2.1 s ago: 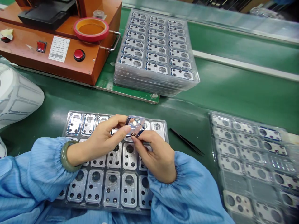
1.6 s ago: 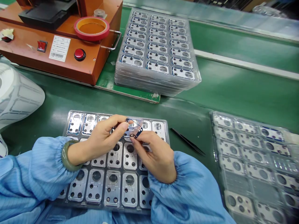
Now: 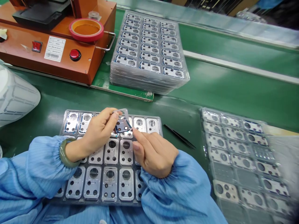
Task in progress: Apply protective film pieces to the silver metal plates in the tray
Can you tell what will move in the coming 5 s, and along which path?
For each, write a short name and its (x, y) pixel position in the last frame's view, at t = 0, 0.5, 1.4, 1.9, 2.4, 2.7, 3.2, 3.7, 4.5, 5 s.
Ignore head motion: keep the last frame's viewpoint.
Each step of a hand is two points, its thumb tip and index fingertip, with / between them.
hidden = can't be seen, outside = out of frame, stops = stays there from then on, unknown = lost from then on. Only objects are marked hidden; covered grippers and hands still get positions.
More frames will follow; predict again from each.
silver metal plate with blue film: (122, 122) (119, 119) (128, 140) (129, 144) stops
black tweezers: (180, 136) (180, 136) (172, 128) (163, 131) (161, 132) (161, 131) (162, 131) (162, 132) stops
left hand: (117, 114)/(121, 114) (114, 112)/(118, 112) (125, 133)/(128, 134) (128, 138)/(130, 139) stops
right hand: (133, 142)/(131, 129) (175, 130)/(178, 126) (173, 127)/(171, 123) (149, 133)/(161, 117) (146, 133)/(157, 117) (146, 133)/(156, 118) (146, 133)/(155, 120) (147, 133)/(156, 120) (147, 134)/(157, 122) (148, 133)/(157, 123)

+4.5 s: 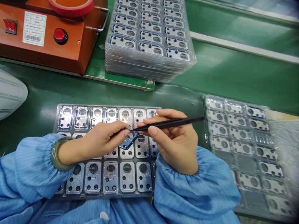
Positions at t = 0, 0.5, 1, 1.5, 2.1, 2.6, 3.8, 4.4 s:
silver metal plate with blue film: (128, 139) (128, 140) (128, 140) (127, 140) (127, 141) (123, 143) (122, 140) (122, 140)
black tweezers: (167, 124) (168, 124) (169, 124) (169, 125) (171, 125) (170, 127) (178, 132) (175, 131)
left hand: (126, 132)/(129, 134) (127, 133)/(129, 134) (127, 133)/(129, 134) (127, 133)/(129, 135) (127, 133)/(129, 135) (126, 127)/(124, 138) (126, 125)/(126, 133) (126, 126)/(125, 134)
right hand: (149, 127)/(160, 113) (149, 126)/(161, 114) (149, 127)/(161, 115) (148, 127)/(161, 114) (147, 128)/(161, 116) (146, 129)/(160, 118) (151, 130)/(163, 122) (148, 130)/(162, 120)

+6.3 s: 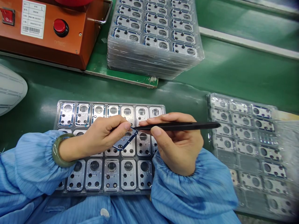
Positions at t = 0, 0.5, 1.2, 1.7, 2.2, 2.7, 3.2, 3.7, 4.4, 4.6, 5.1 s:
black tweezers: (176, 127) (177, 126) (188, 142) (182, 134) (178, 129) (178, 128) (176, 126) (170, 123) (192, 121) (155, 127) (161, 129)
right hand: (151, 129)/(165, 118) (151, 127)/(165, 118) (151, 135)/(165, 130) (150, 131)/(163, 125) (150, 128)/(162, 121) (154, 127)/(165, 119) (154, 127)/(164, 120) (154, 123)/(162, 116) (169, 119)/(166, 116) (143, 127)/(140, 128) (141, 128)/(143, 135)

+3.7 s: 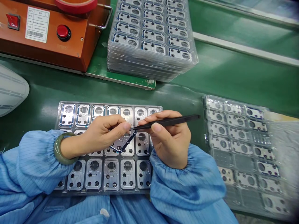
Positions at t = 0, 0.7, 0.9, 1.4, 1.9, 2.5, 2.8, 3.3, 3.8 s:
silver metal plate with blue film: (123, 140) (123, 139) (123, 138) (127, 138) (124, 138) (128, 123) (128, 119) (128, 118) (134, 114)
black tweezers: (166, 123) (187, 121) (153, 127) (159, 129) (154, 128) (154, 127) (147, 130) (144, 134) (152, 122)
left hand: (129, 125)/(125, 133) (128, 123)/(126, 131) (130, 122)/(127, 130) (127, 122)/(127, 132) (125, 123)/(122, 131) (125, 117)/(124, 122) (124, 113)/(122, 117) (125, 115)/(122, 119) (123, 111)/(118, 104)
right hand: (152, 123)/(159, 116) (166, 119)/(163, 116) (141, 127)/(138, 128) (139, 128)/(142, 134) (137, 127)/(137, 133) (134, 127)/(136, 134) (131, 132)/(132, 135) (133, 135)/(133, 133) (135, 121)/(137, 126)

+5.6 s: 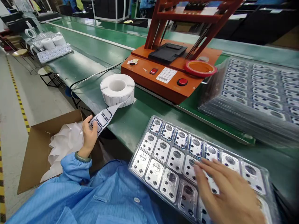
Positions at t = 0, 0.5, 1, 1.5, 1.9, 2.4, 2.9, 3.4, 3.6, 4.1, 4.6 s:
white roll of film pieces: (118, 90) (119, 91) (121, 92) (121, 92) (118, 92) (108, 93) stops
blue-edged protective film piece: hidden hidden (125, 109) (123, 110) (115, 113) (172, 147) (218, 178) (289, 202) (288, 200) (282, 186) (270, 181)
clear plastic tray of metal plates: (196, 174) (196, 174) (196, 174) (196, 174) (196, 174) (196, 174) (196, 174) (184, 172) (175, 167) (182, 171) (182, 171)
left hand: (95, 123)/(91, 117) (120, 116)/(124, 114) (129, 120)/(125, 115) (121, 110)/(123, 112) (112, 107)/(113, 108) (160, 152)/(161, 135) unknown
right hand: (195, 172)/(196, 168) (151, 159)/(146, 154) (146, 154)/(142, 149) (145, 155)/(141, 150) (148, 159)/(144, 153) (190, 165)/(180, 158) (233, 190)/(221, 193) (291, 214)/(276, 212) (294, 214)/(278, 212) (293, 196)/(277, 196) (280, 190)/(270, 192)

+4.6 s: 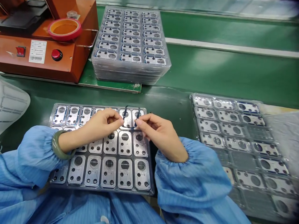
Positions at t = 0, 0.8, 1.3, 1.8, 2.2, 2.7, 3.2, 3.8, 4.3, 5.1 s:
silver metal plate: (125, 118) (125, 118) (125, 118) (125, 118) (125, 118) (125, 118) (125, 118) (125, 118) (133, 114) (134, 117)
left hand: (123, 121)/(121, 125) (122, 123)/(121, 126) (122, 123)/(120, 126) (121, 123)/(120, 126) (120, 124)/(121, 125) (121, 124)/(120, 125) (121, 124)/(120, 125) (120, 124)/(120, 124) (121, 122)/(124, 120) (126, 122)/(129, 116)
right hand: (136, 121)/(136, 125) (131, 122)/(131, 126) (130, 122)/(130, 126) (131, 122)/(130, 126) (131, 122)/(129, 126) (134, 123)/(132, 125) (133, 123)/(132, 125) (131, 125)/(131, 124) (136, 122)/(137, 121) (136, 126)/(136, 124)

